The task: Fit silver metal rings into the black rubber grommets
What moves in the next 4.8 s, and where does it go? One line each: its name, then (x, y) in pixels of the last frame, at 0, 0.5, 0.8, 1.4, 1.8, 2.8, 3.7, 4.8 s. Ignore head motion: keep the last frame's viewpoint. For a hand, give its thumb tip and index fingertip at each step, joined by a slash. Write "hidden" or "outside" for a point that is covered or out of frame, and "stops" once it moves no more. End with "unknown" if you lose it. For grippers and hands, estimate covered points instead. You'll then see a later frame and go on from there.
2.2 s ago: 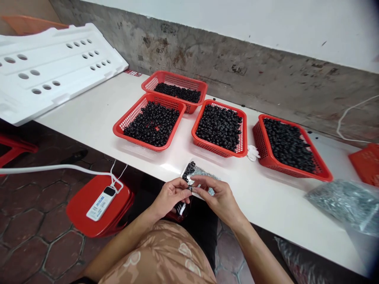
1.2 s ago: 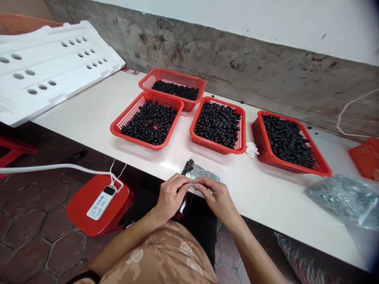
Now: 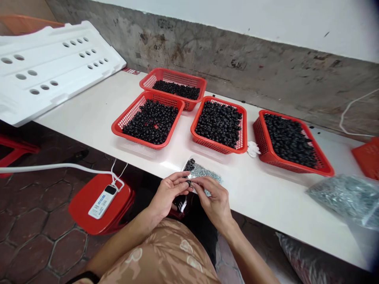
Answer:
silver metal ring: hidden hidden hidden (192, 177) (188, 179) (194, 184) (191, 186) hidden
left hand: (191, 183)/(190, 173) (186, 179)/(186, 175) (187, 181)/(186, 179) (191, 183)/(192, 183) (191, 184)/(190, 187) (193, 185)/(194, 182) (192, 186)/(191, 184) (190, 185)/(186, 180)
right hand: (196, 183)/(191, 182) (199, 181)/(192, 175) (196, 181)/(193, 186) (198, 179)/(193, 176) (193, 186)/(185, 179) (198, 185)/(194, 184) (194, 186)/(191, 190) (190, 188)/(185, 179)

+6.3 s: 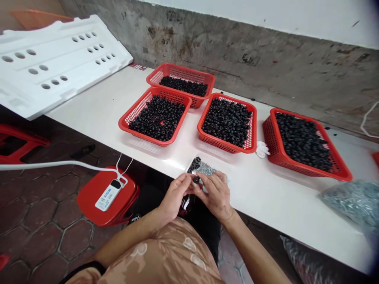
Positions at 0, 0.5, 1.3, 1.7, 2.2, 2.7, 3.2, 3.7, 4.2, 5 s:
black rubber grommet: (195, 179) (199, 188) (200, 187) (201, 187) (202, 186) (200, 189) (199, 187) (202, 187) (204, 186) hidden
left hand: (195, 177)/(196, 178) (197, 187)/(201, 188) (202, 191)/(201, 197) (205, 188)/(205, 190) (204, 184)/(205, 188) (203, 185)/(203, 195) (200, 186)/(202, 193) (204, 197)/(199, 206) (199, 185)/(201, 192) (186, 175)/(188, 168)
right hand: (197, 183)/(195, 173) (197, 191)/(196, 181) (198, 196)/(193, 183) (201, 190)/(198, 179) (201, 189)/(197, 178) (203, 185)/(195, 184) (197, 189)/(195, 184) (198, 195)/(200, 198) (201, 187)/(201, 186) (192, 170)/(190, 170)

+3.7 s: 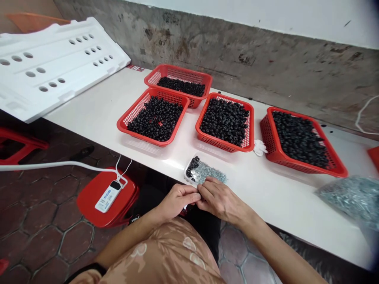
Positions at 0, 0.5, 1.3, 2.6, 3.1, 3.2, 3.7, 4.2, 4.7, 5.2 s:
silver metal ring: hidden hidden hidden hidden hidden (204, 173) (202, 176) (202, 178) (200, 176) (193, 178)
left hand: (202, 196)/(198, 205) (197, 184)/(199, 191) (184, 174)/(187, 168) (192, 179)/(193, 175) (195, 182)/(197, 177) (197, 181)/(198, 178) (200, 178)/(204, 175) (198, 178)/(197, 174) (191, 178)/(192, 175) (192, 179)/(189, 177)
right hand: (197, 195)/(199, 197) (199, 186)/(200, 185) (191, 170)/(189, 170) (201, 175)/(199, 178) (202, 171)/(202, 176) (204, 172)/(203, 176) (204, 176)/(201, 180) (205, 176)/(201, 176) (204, 179)/(199, 177) (197, 180)/(191, 179)

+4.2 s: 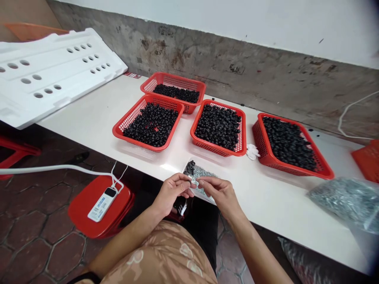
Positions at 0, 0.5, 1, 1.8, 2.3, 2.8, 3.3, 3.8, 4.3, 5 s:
silver metal ring: (197, 183) (195, 181) (187, 183) (189, 183) (192, 183) (188, 183) (189, 184) hidden hidden hidden
left hand: (192, 183)/(192, 179) (186, 183)/(187, 180) (186, 184)/(184, 183) (186, 187)/(189, 183) (191, 188)/(192, 181) (190, 189)/(189, 179) (187, 187)/(188, 180) (187, 188)/(187, 186) (189, 186)/(190, 184) (191, 190)/(189, 187)
right hand: (199, 181)/(195, 181) (198, 183)/(193, 182) (191, 185)/(186, 184) (193, 187)/(188, 185) (197, 185)/(192, 183) (193, 191)/(186, 182) (194, 185)/(188, 178) (195, 175)/(191, 175) (192, 184)/(190, 180) (193, 187)/(187, 188)

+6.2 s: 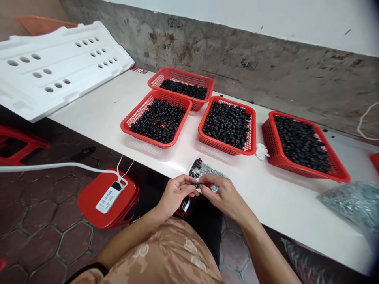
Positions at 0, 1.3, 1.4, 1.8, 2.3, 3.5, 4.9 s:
left hand: (199, 186)/(197, 183) (197, 184)/(193, 183) (197, 184)/(193, 183) (199, 184)/(199, 187) (198, 187)/(198, 192) (190, 180)/(191, 176) (196, 181)/(198, 178)
right hand: (203, 185)/(199, 188) (195, 188)/(193, 179) (196, 186)/(194, 179) (194, 186)/(194, 178) (193, 188)/(194, 182) (202, 174)/(198, 172) (207, 177)/(206, 178)

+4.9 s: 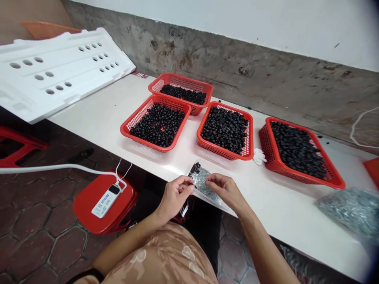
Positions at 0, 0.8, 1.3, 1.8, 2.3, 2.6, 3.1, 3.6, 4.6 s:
black rubber grommet: (195, 186) (198, 180) (200, 181) (201, 182) (203, 183) (204, 184) (202, 183) (201, 183) hidden
left hand: (195, 186)/(196, 183) (202, 180)/(203, 183) (202, 178)/(203, 181) (200, 180)/(204, 182) (207, 183)/(206, 190) (206, 184)/(206, 189) (200, 180)/(203, 185) (202, 185)/(206, 174) (201, 198)/(207, 196)
right hand: (206, 181)/(205, 182) (208, 181)/(207, 174) (218, 176)/(216, 170) (206, 181)/(202, 182) (208, 184)/(206, 184) (212, 181)/(206, 183) (210, 182)/(208, 187) (212, 184)/(211, 191) (201, 198)/(206, 195)

